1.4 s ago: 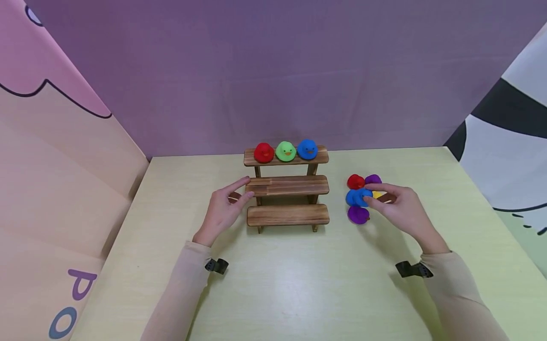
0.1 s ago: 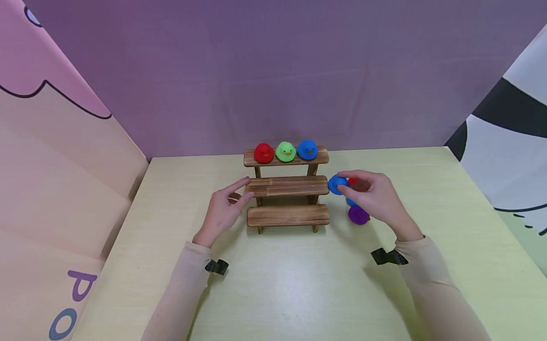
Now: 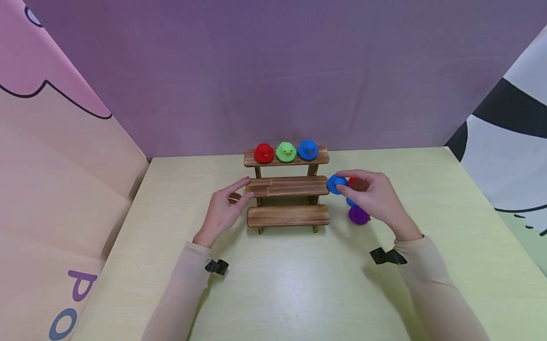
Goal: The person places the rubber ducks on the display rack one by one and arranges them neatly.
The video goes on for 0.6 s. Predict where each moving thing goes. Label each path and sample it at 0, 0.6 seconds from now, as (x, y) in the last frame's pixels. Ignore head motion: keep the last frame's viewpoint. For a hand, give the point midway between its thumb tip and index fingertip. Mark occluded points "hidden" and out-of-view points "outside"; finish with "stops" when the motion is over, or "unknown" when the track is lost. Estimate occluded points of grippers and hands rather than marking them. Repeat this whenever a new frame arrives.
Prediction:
blue rubber duck: (337, 185) (321, 183)
right hand: (343, 181) (330, 180)

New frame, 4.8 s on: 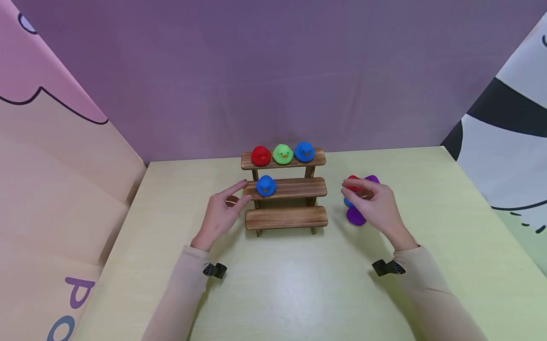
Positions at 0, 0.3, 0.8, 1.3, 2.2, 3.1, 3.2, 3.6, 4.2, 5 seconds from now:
yellow rubber duck: hidden (371, 199) (371, 199) (372, 200) (372, 200) (369, 192) (368, 191) (360, 188) (344, 186) (319, 185)
right hand: (350, 187) (368, 188) (378, 190) (378, 195) (380, 195) (378, 186) (377, 185) (370, 184) (352, 181) (329, 180)

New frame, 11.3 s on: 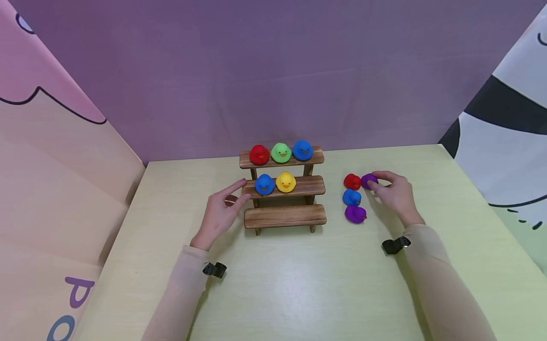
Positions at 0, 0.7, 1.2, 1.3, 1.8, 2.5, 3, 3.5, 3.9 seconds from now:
purple rubber duck: (369, 181) (370, 181) (372, 181) (371, 181) (366, 182) (351, 179) (335, 180) (317, 183) (307, 183)
right hand: (377, 177) (378, 177) (380, 177) (379, 177) (375, 177) (361, 176) (345, 176) (328, 179) (319, 180)

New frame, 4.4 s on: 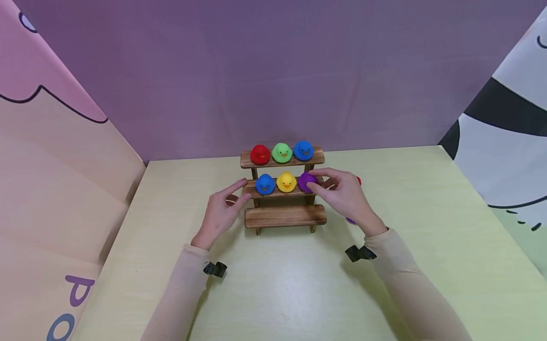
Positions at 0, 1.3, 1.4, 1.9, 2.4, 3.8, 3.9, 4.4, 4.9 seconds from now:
right hand: (317, 180) (330, 180) (333, 181) (348, 187) (359, 197) (367, 213) (367, 213) (366, 213) (363, 209)

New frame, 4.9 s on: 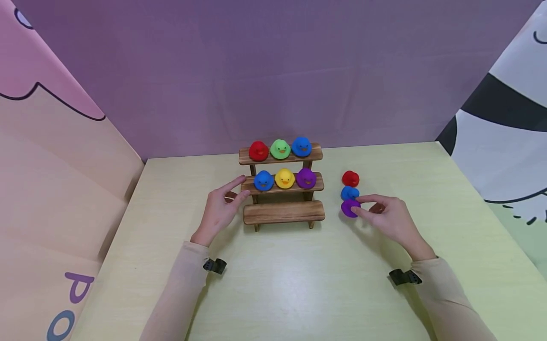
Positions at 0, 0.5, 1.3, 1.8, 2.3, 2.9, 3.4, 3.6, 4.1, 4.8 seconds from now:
purple rubber duck: (350, 208) (346, 205) (325, 206) (307, 208) (290, 211) (272, 212) (266, 212) stops
right hand: (361, 205) (358, 202) (337, 205) (319, 205) (303, 208) (285, 209) (277, 209) (276, 209) (277, 209) (292, 209)

